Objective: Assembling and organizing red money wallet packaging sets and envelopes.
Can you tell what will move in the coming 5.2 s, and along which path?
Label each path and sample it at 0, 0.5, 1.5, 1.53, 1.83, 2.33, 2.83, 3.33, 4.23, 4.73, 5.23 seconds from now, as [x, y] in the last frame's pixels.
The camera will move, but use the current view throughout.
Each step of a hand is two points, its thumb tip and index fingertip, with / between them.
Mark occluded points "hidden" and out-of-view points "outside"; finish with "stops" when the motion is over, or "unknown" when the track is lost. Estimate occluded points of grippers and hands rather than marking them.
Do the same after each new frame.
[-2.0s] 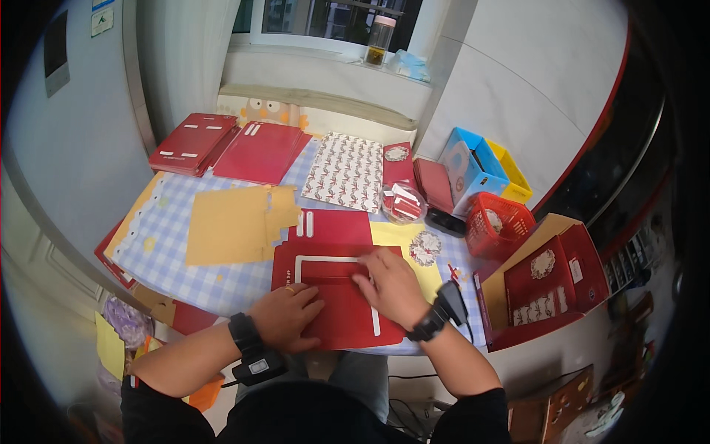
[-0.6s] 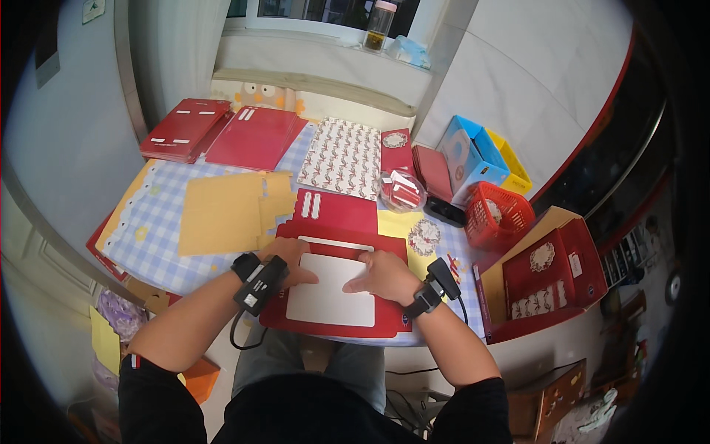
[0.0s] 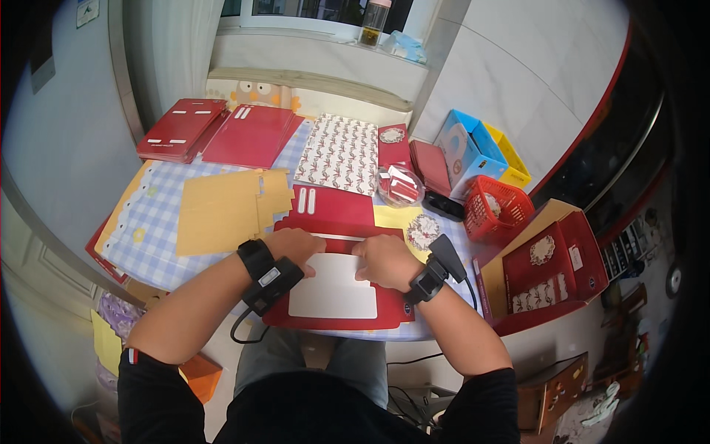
left hand: [310, 274]/[313, 257] [305, 288]/[305, 281] [320, 280]/[311, 274] [320, 278]/[310, 273] [317, 277]/[287, 274] [324, 277]/[283, 261] [300, 278]/[284, 255] [304, 303]/[310, 255] [299, 307]/[301, 261] stops
right hand: [361, 275]/[362, 263] [352, 291]/[346, 274] [344, 277]/[349, 273] [343, 275]/[351, 272] [345, 277]/[366, 273] [340, 281]/[371, 271] [362, 282]/[377, 270] [373, 315]/[359, 302] [396, 260]/[396, 261] [399, 262]/[394, 259] [407, 277]/[404, 273]

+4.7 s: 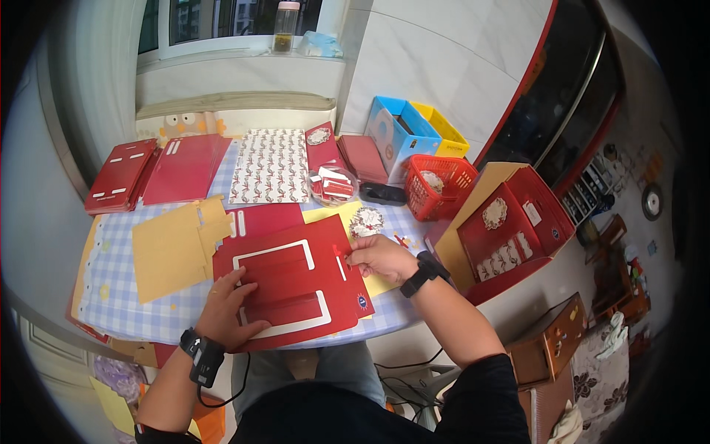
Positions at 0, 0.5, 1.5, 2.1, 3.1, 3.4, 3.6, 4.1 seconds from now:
red money wallet packaging sleeve with cut-out flaps: [290, 283] [290, 286] [282, 290] [288, 286] [293, 290] [288, 290] [287, 291] [289, 301]
left hand: [263, 327]/[252, 287] [260, 329]/[252, 287] [226, 340]/[210, 307] [244, 341]/[231, 307] [243, 350]/[232, 315] [242, 346]/[239, 315] [240, 347]/[240, 316] [234, 336]/[245, 318]
right hand: [348, 260]/[343, 258] [360, 273]/[356, 270] [360, 310]/[369, 300] [358, 309]/[367, 288] [376, 297]/[374, 293] [369, 301]/[369, 292] [367, 302]/[367, 293] [374, 299]/[371, 291]

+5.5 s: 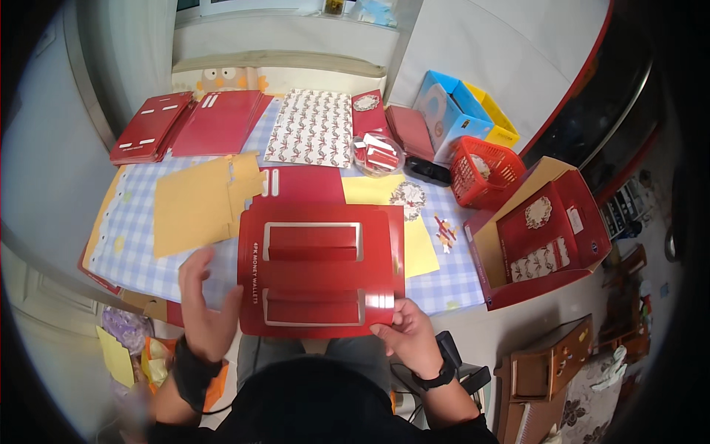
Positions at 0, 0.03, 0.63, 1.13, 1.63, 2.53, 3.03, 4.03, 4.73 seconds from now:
red money wallet packaging sleeve with cut-out flaps: [321, 271] [321, 270] [313, 271] [317, 258] stops
left hand: [229, 285]/[215, 251] [239, 299]/[228, 268] [310, 338]/[308, 326] [303, 325]/[305, 313] [299, 316]/[299, 307] [277, 307]/[288, 304] [283, 310]/[291, 303] [300, 312]/[295, 302] [300, 351]/[295, 314]
right hand: [372, 329]/[379, 314] [373, 327]/[380, 313] [367, 330]/[374, 305] [357, 320]/[377, 288] [357, 312]/[376, 280] [358, 313]/[377, 279] [339, 348]/[342, 326] [320, 340]/[315, 310] [316, 340]/[307, 311]

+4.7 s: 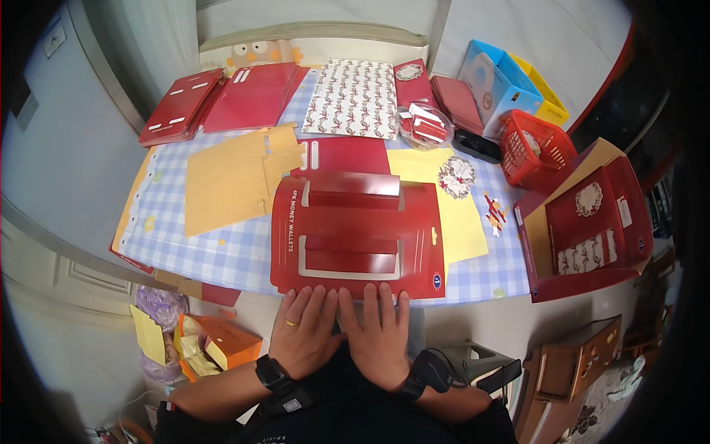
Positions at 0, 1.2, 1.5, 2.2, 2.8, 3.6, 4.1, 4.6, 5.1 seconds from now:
red money wallet packaging sleeve with cut-out flaps: [357, 236] [357, 237] [355, 235] [271, 175] [354, 226] [361, 225] [356, 235] [353, 248] [350, 256]
left hand: [335, 335]/[334, 297] [328, 326]/[330, 296] [282, 292]/[262, 259] [295, 283]/[281, 251] [307, 362]/[323, 342] [303, 260]/[299, 210] [348, 298]/[371, 279] [363, 319]/[383, 290] [370, 325]/[384, 304]
right hand: [354, 324]/[347, 294] [388, 323]/[390, 294] [382, 323]/[382, 295] [376, 324]/[375, 305] [439, 263]/[426, 259] [358, 314]/[363, 286] [400, 321]/[397, 298] [402, 319]/[398, 304] [413, 323]/[417, 306]

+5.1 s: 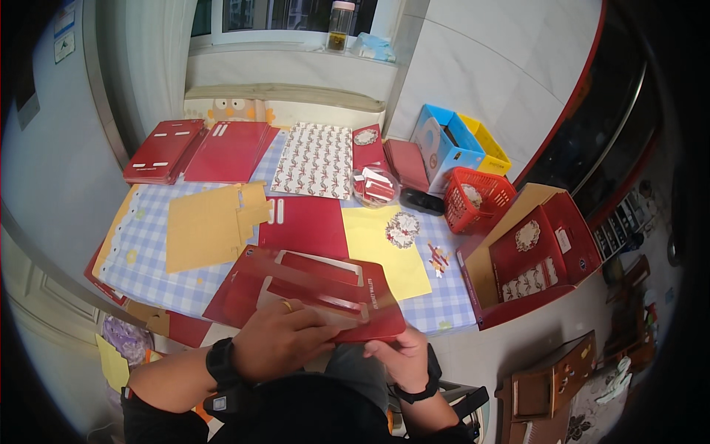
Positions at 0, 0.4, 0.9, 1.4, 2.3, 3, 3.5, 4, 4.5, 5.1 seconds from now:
red money wallet packaging sleeve with cut-out flaps: [309, 293] [309, 293] [311, 294] [316, 305] [303, 317] [309, 317] [306, 309] [311, 307] [297, 309] [297, 311]
left hand: [328, 349]/[338, 330] [324, 349]/[336, 337] [293, 352]/[303, 338] [240, 357]/[260, 341] [263, 370]/[298, 385] [255, 376]/[274, 392] [275, 374]/[284, 352] [277, 372]/[292, 354] [248, 369]/[264, 354] [243, 366]/[253, 352]
right hand: [365, 348]/[367, 334] [358, 353]/[353, 328] [370, 348]/[365, 333] [375, 354]/[368, 341] [337, 375]/[321, 359] [337, 375]/[322, 363] [336, 365]/[319, 353] [328, 366]/[312, 349] [360, 361]/[346, 345] [388, 350]/[376, 339]

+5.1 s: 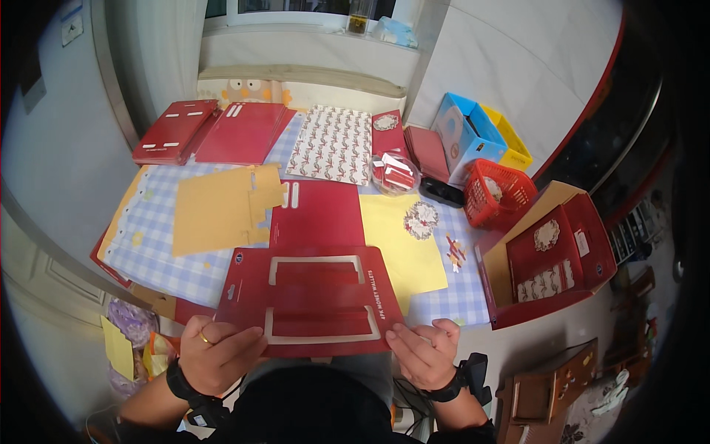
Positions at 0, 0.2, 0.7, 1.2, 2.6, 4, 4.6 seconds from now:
red money wallet packaging sleeve with cut-out flaps: [311, 301] [308, 300] [290, 295] [346, 258] [342, 342] [344, 347] [336, 345]
left hand: [250, 356]/[261, 343] [245, 353]/[257, 342] [286, 352]/[307, 336] [237, 280]/[241, 248] [282, 307]/[273, 276] [288, 283]/[286, 277] [284, 279]/[284, 277]
right hand: [402, 346]/[391, 335] [401, 347]/[389, 335] [378, 345]/[365, 338] [459, 294]/[478, 217] [405, 325]/[422, 297] [413, 306]/[413, 298] [402, 289]/[395, 282]

